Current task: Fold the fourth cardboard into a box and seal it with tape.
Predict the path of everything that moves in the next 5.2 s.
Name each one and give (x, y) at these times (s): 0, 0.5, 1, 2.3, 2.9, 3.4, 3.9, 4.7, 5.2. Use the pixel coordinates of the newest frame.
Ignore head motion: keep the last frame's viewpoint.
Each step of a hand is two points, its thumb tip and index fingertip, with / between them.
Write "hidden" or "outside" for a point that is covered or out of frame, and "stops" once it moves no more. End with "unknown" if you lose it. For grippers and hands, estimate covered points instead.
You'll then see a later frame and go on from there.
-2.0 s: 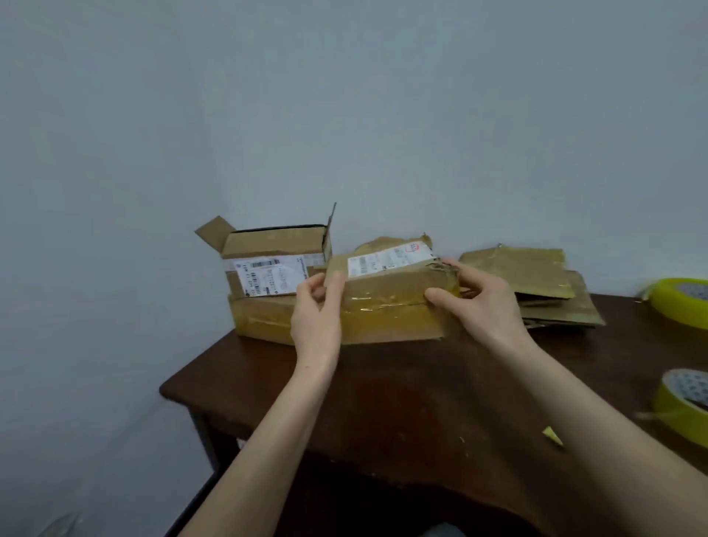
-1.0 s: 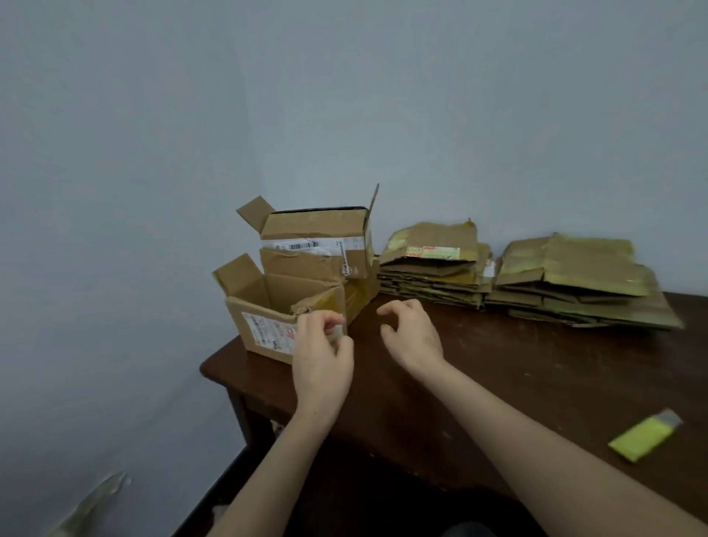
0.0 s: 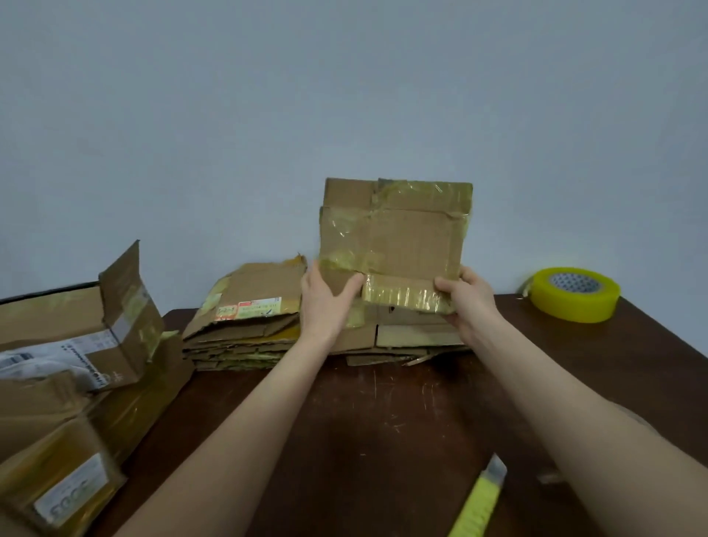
small cardboard box with yellow tape and 0013 sticker: (393, 244) (359, 399) (308, 501) (358, 479) (355, 485) (371, 457) (356, 508) (387, 513) (391, 517)
thin roll of yellowish tape: (610, 443) (610, 443) (610, 443) (610, 443) (610, 443) (610, 443) (610, 443) (610, 443) (500, 350)
left hand: (362, 271)/(313, 255) (344, 407)/(259, 330) (286, 472)/(214, 370) (319, 371)/(339, 346) (304, 360)/(326, 332) (305, 395)/(300, 383) (317, 402)/(322, 348) (382, 420)/(380, 367) (376, 425)/(379, 367)
right hand: (435, 285)/(435, 271) (397, 435)/(402, 379) (379, 440)/(384, 361) (365, 415)/(371, 350) (370, 414)/(376, 344) (390, 402)/(382, 338) (366, 433)/(359, 370) (545, 414)/(533, 373) (527, 336)/(509, 317)

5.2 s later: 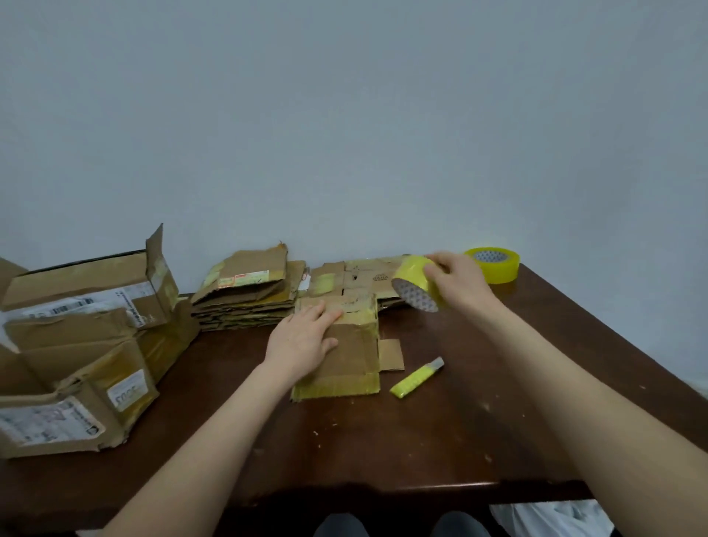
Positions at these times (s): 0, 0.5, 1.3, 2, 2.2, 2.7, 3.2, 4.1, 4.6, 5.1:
small cardboard box with yellow tape and 0013 sticker: (341, 345) (326, 343) (326, 343) (326, 343) (326, 343) (330, 357) (320, 357) (324, 355) (328, 349) (317, 349)
thin roll of yellowish tape: (418, 283) (346, 291) (347, 269) (359, 298) (358, 297) (354, 292) (340, 296) (356, 292) (401, 311) (389, 317)
left hand: (339, 334)/(340, 300) (316, 259)/(317, 278) (267, 275)/(274, 285) (291, 315)/(290, 335) (294, 325)/(278, 306) (345, 338)/(308, 282) (330, 345)/(315, 295) (344, 335)/(339, 302) (342, 334)/(341, 298) (357, 332)/(358, 295)
right hand: (425, 264)/(419, 258) (327, 255)/(325, 262) (329, 244)/(339, 233) (325, 286)/(340, 266) (326, 285)/(340, 265) (351, 279)/(361, 269) (332, 282)/(330, 262) (348, 280)/(355, 260) (385, 292)/(387, 278) (379, 300)/(382, 281)

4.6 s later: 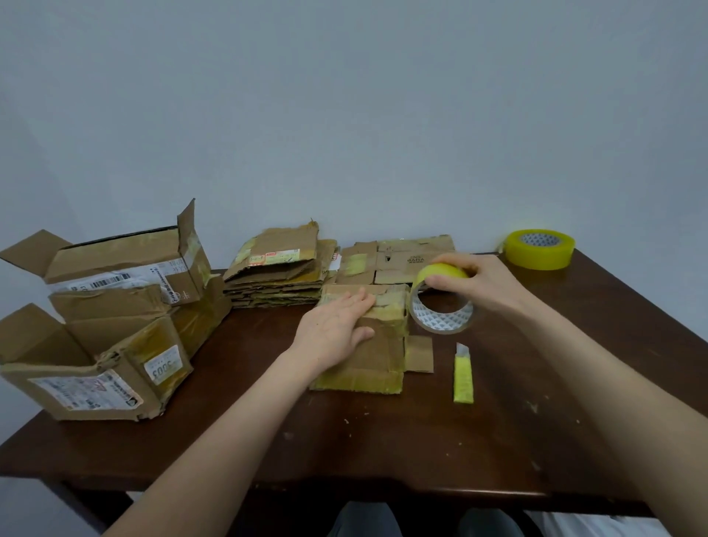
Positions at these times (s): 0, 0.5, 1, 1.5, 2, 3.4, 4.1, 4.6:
small cardboard box with yellow tape and 0013 sticker: (363, 338) (350, 337) (344, 333) (340, 329) (335, 320) stops
thin roll of yellowish tape: (441, 299) (428, 304) (433, 303) (464, 318) (449, 305) (456, 337) stops
yellow utility knife: (464, 374) (464, 374) (464, 374) (464, 374) (466, 384) (390, 307) (400, 294) (407, 285)
left hand: (376, 320)/(376, 282) (393, 319)/(394, 280) (399, 316)/(402, 273) (386, 315)/(392, 274) (481, 362)/(475, 348) (395, 301)/(385, 309) (404, 303)/(396, 299) (404, 282)/(399, 291)
right hand: (425, 278)/(427, 263) (418, 286)/(421, 265) (426, 280)/(427, 271) (434, 308)/(439, 293) (419, 285)/(429, 269) (436, 297)/(435, 306) (441, 291)/(435, 297) (439, 291)/(435, 300)

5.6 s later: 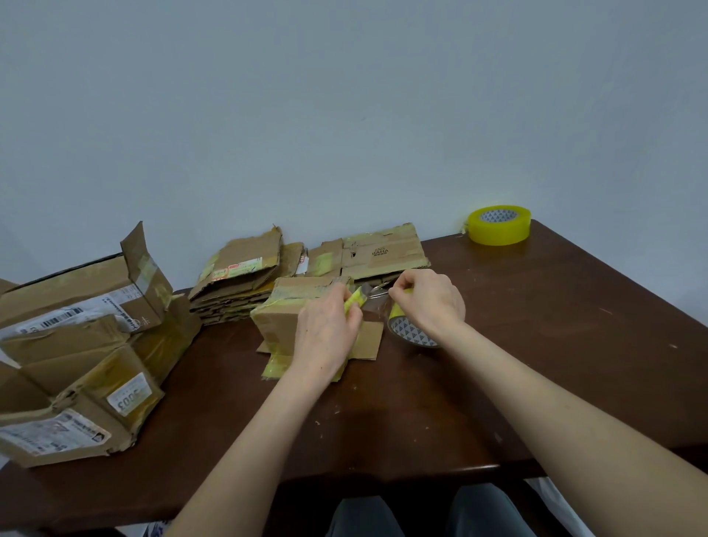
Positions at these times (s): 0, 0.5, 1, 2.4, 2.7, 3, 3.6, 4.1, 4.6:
small cardboard box with yellow tape and 0013 sticker: (297, 323) (297, 323) (297, 323) (297, 323) (297, 323) (297, 323) (308, 335) (169, 296) outside
thin roll of yellowish tape: (415, 323) (415, 320) (439, 294) (502, 270) (503, 295) (543, 322) stops
yellow utility knife: (355, 300) (357, 303) (377, 310) hidden hidden (400, 347) stops
left hand: (357, 297)/(353, 298) (355, 300)/(351, 301) (376, 311)/(369, 307) (478, 254)/(481, 260) (459, 269)/(451, 278) (277, 255)/(283, 249) (287, 299)/(285, 319) (130, 278)/(104, 267) outside
right hand: (396, 282)/(392, 291) (395, 280)/(393, 289) (427, 257)/(427, 264) (484, 267)/(492, 245) (482, 298)/(491, 274) (369, 255)/(375, 235) (330, 294)/(332, 308) (197, 280)/(220, 242) (17, 398)/outside

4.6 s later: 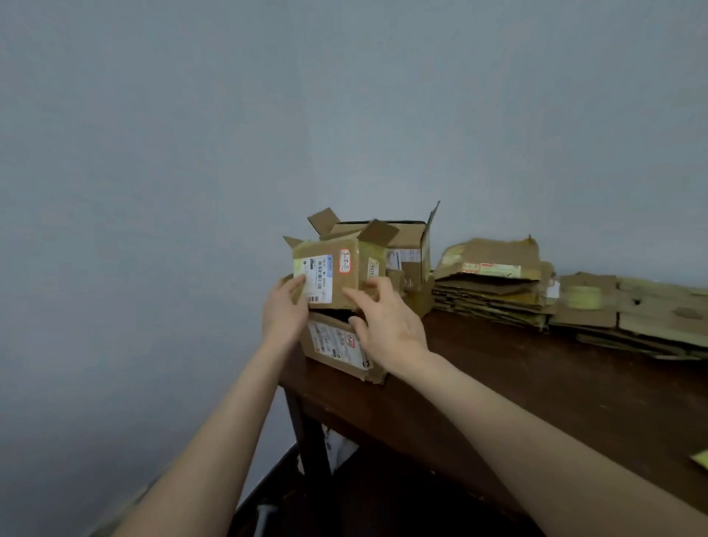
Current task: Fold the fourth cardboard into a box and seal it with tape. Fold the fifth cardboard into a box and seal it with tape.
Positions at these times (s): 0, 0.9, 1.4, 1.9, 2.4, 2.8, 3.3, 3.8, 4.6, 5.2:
small cardboard box with yellow tape and 0013 sticker: (341, 269) (383, 272) stops
INS BAHA cardboard box: (642, 310) (662, 307) (675, 296) (674, 276) (582, 348) (572, 359) (573, 362) (630, 379) (630, 389) (626, 387)
left hand: (302, 294)/(302, 274) (594, 305)/(583, 286) (626, 303)/(597, 288) (628, 260)/(536, 222) (565, 364)/(493, 278) (560, 337)/(508, 287) (536, 310)/(539, 297) (553, 311)/(558, 287) (637, 333)/(633, 309) (635, 327)/(630, 306)
right hand: (351, 311)/(346, 280) outside outside outside (645, 390)/(671, 335) (629, 383)/(639, 335) (629, 339)/(657, 277) (683, 361)/(662, 326) (658, 352)/(662, 314) outside

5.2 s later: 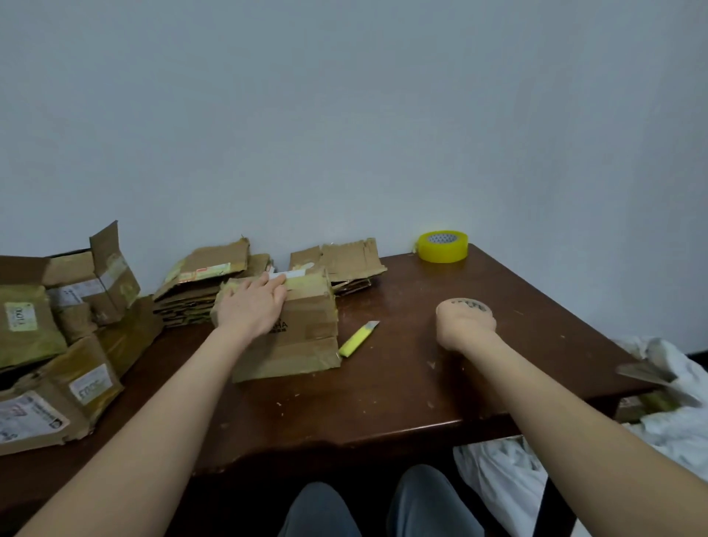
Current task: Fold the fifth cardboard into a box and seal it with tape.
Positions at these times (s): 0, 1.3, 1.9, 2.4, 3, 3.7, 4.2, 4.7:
INS BAHA cardboard box: (282, 327) (275, 320) (275, 320) (275, 320) (280, 323) (293, 322) stops
thin roll of yellowish tape: (467, 317) (267, 261) (272, 259) (278, 267) (266, 262) (342, 268) (337, 264) (370, 292)
left hand: (279, 283)/(282, 270) (236, 236)/(236, 254) (197, 267)/(203, 279) (219, 302)/(226, 312) (282, 312)/(256, 268) (286, 326)/(269, 282) (318, 315)/(301, 277) (324, 317)/(304, 278)
right hand: (457, 331)/(450, 329) (231, 236)/(255, 250) (235, 239)/(252, 230) (229, 258)/(240, 245) (263, 263)/(274, 241) (317, 269)/(314, 249) (325, 251)/(333, 239) (349, 283)/(351, 272)

